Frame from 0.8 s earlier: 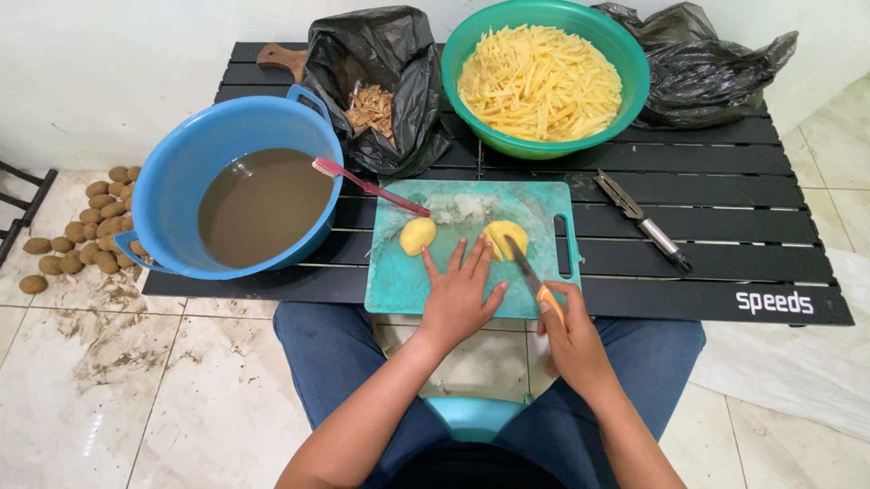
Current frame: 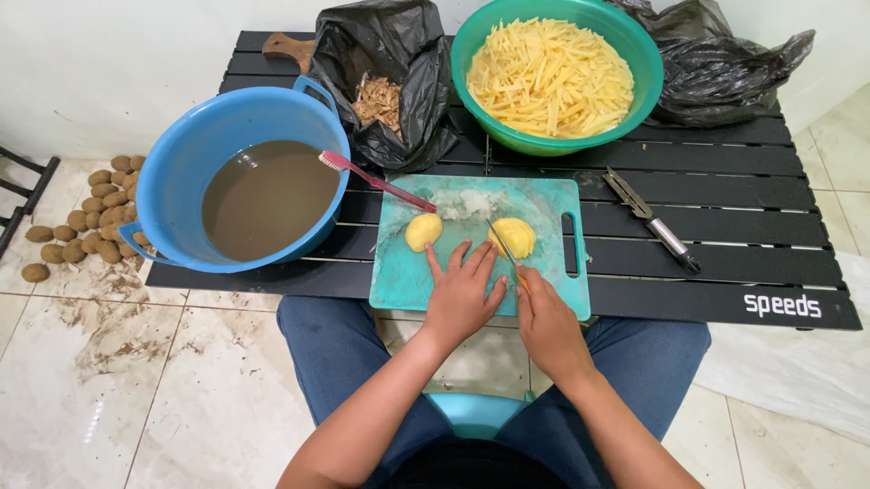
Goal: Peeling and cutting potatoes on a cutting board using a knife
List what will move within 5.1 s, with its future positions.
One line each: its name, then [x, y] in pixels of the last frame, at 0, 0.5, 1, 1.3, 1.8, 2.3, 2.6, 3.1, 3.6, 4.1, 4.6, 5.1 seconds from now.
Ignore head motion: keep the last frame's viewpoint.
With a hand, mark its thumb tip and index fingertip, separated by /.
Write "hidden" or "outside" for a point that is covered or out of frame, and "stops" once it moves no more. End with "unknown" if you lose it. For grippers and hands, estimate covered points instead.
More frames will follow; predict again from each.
orange-handled knife: [514, 265] [512, 264] [513, 265] [515, 269] [527, 285] [546, 312] [541, 295] [536, 296] [522, 285] [555, 249] [512, 213] [514, 201]
sliced peeled potato half: [513, 238] [513, 238] [513, 238] [513, 238] [513, 238] [513, 238] [513, 238] [513, 238] [513, 238] [513, 238] [499, 225] [470, 207]
small peeled potato slice: hidden hidden hidden hidden [508, 257] [496, 259] [486, 256] [481, 257] [488, 253] stops
left hand: [503, 278]/[496, 249] [495, 277]/[493, 242] [486, 267]/[499, 230] [491, 266]/[500, 229] [498, 276]/[506, 261] [492, 275]/[493, 272] [480, 264]/[481, 262] [478, 267]/[477, 250] [490, 268]/[480, 252] [490, 267]/[479, 254] [479, 259]/[475, 251] [491, 266]/[479, 242]
right hand: [518, 289]/[514, 270] [515, 298]/[513, 267] [514, 298]/[515, 263] [514, 288]/[511, 267] [531, 312]/[530, 294] [562, 338]/[556, 325] [553, 320]/[548, 295] [548, 322]/[542, 304] [532, 309]/[527, 289] [541, 276]/[564, 251] [503, 249]/[519, 204] [503, 223]/[527, 199]

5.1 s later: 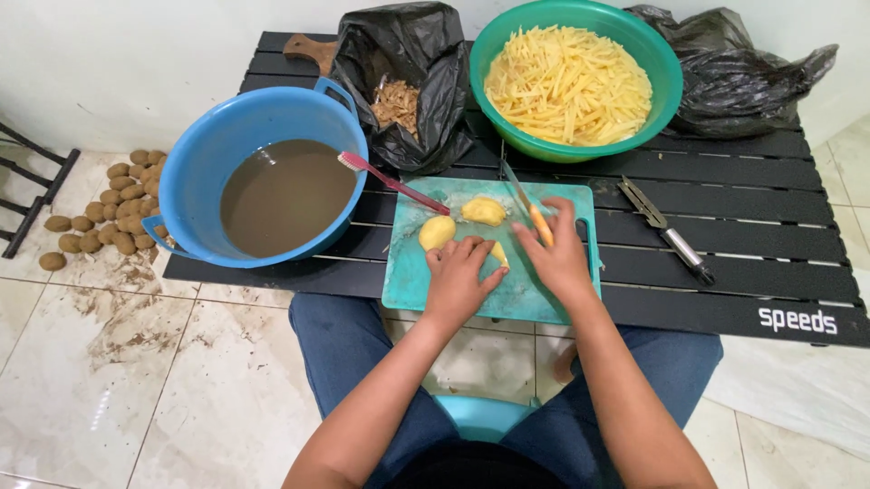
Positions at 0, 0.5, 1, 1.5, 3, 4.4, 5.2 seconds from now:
orange-handled knife: [529, 206] [557, 276] [538, 262] [533, 261] [532, 265] [530, 269] [561, 314]
right hand: [517, 228]/[541, 205] [563, 298]/[566, 287] [545, 277]/[535, 262] [540, 271]/[530, 260] [540, 274]/[529, 265] [535, 283]/[527, 266] [566, 329]/[558, 314]

